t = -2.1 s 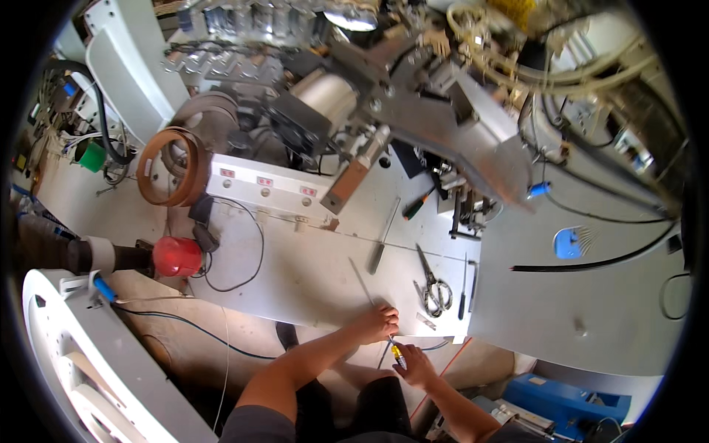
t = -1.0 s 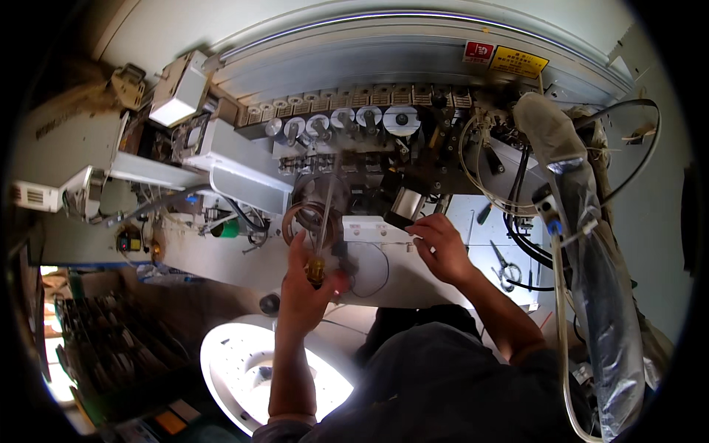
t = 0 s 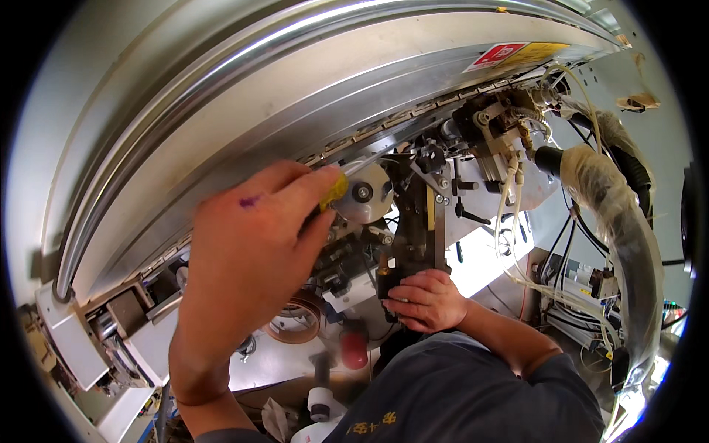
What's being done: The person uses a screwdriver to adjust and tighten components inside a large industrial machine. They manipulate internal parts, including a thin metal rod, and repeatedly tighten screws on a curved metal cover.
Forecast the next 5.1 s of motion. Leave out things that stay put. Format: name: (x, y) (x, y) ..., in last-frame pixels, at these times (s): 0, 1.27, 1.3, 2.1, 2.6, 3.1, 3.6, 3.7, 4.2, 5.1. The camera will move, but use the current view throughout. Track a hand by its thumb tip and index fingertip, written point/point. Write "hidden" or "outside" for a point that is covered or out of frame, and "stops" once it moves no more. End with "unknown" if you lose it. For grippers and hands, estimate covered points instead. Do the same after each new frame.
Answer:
long screwdriver with yellow and black handle: (352, 174) (370, 172) (370, 171) (344, 170) (351, 173) (359, 176) (373, 175) (376, 184) (371, 178) (351, 170)
left hand: (312, 218)/(324, 178) (340, 213)/(349, 179) (342, 216)/(349, 181) (310, 208)/(328, 178) (388, 175)/(398, 146) (322, 219)/(335, 179) (339, 227)/(352, 184) (342, 239)/(357, 193) (322, 231)/(361, 187) (325, 197)/(330, 173)

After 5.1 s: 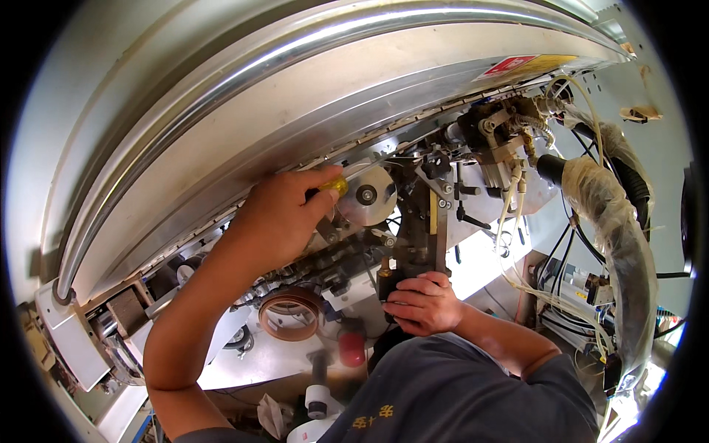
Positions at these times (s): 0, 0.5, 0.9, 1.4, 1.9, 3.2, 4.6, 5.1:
long screwdriver with yellow and black handle: (357, 174) (380, 164) (359, 180) (357, 178) (360, 177) (380, 163) (365, 172) (370, 175)
left hand: (331, 199)/(335, 176) (364, 191)/(369, 165) (332, 215)/(344, 185) (322, 215)/(340, 185) (319, 225)/(350, 189) (358, 195)/(362, 173) (346, 201)/(334, 178) (345, 199)/(337, 183)

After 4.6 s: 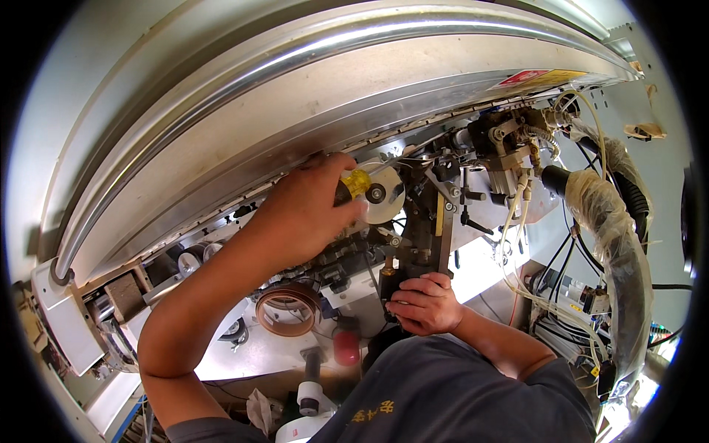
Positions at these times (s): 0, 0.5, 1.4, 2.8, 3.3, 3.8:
long screwdriver with yellow and black handle: (377, 171) (382, 174) (387, 175) (387, 172) (382, 172) (235, 352)
left hand: (357, 198)/(346, 174) (356, 195)/(347, 180) (366, 201)/(356, 179) (367, 174)/(363, 188) (357, 199)/(353, 193) (188, 423)/(175, 389)
right hand: (403, 313)/(392, 306) (403, 311)/(394, 306) (402, 312)/(392, 305) (402, 309)/(393, 304) (403, 309)/(393, 304) (422, 332)/(435, 320)

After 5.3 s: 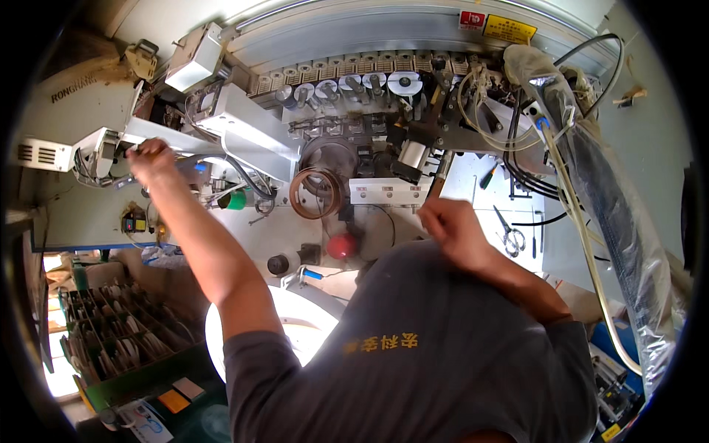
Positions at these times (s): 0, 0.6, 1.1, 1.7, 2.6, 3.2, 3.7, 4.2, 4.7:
long screwdriver with yellow and black handle: (172, 158) (218, 211) (288, 227) (334, 225) (311, 129) (373, 54) (400, 53) (404, 60) (408, 67)
left hand: (133, 147)/(145, 143) (142, 186)/(163, 184) (258, 237)/(273, 228) (280, 222)/(297, 221) (235, 164)/(247, 145) (348, 51)/(357, 43) (376, 64)/(390, 52) (383, 67)/(403, 57) (381, 74)/(401, 66)
right hand: (416, 213)/(424, 224) (472, 221)/(469, 219) (479, 175)/(491, 163) (462, 171)/(468, 168) (429, 163)/(423, 153) (406, 160)/(399, 147) (406, 170)/(398, 158) stops

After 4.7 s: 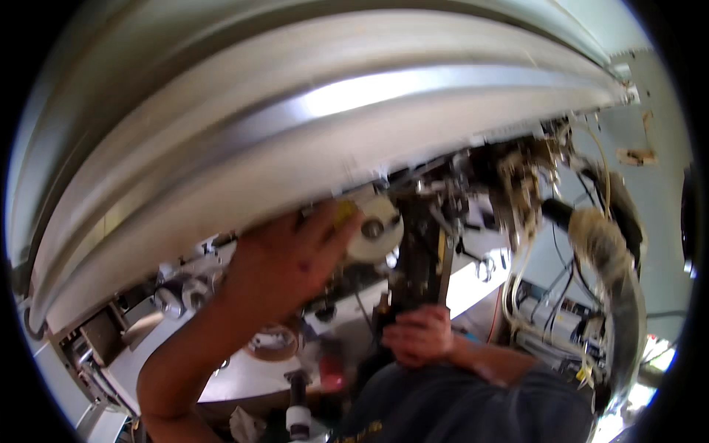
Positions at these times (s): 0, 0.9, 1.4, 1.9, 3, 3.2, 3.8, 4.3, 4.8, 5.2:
long screwdriver with yellow and black handle: (360, 203) (413, 402) (430, 324) (430, 324) hidden hidden hidden hidden hidden hidden
thin screwdriver with black handle: hidden (434, 255) (464, 352) (336, 384) hidden hidden hidden hidden hidden hidden
left hand: (316, 247)/(353, 218) (401, 420)/(392, 408) (432, 368)/(423, 355) (339, 393)/(332, 374) (412, 178)/(411, 172) (413, 179)/(414, 169) (401, 191)/(405, 169) (420, 183)/(422, 174) (420, 188)/(417, 183) (412, 188)/(409, 171)
right hand: (400, 343)/(387, 338) (430, 278)/(428, 269) (467, 344)/(463, 337) (413, 365)/(409, 359) (396, 349)/(384, 341) stops

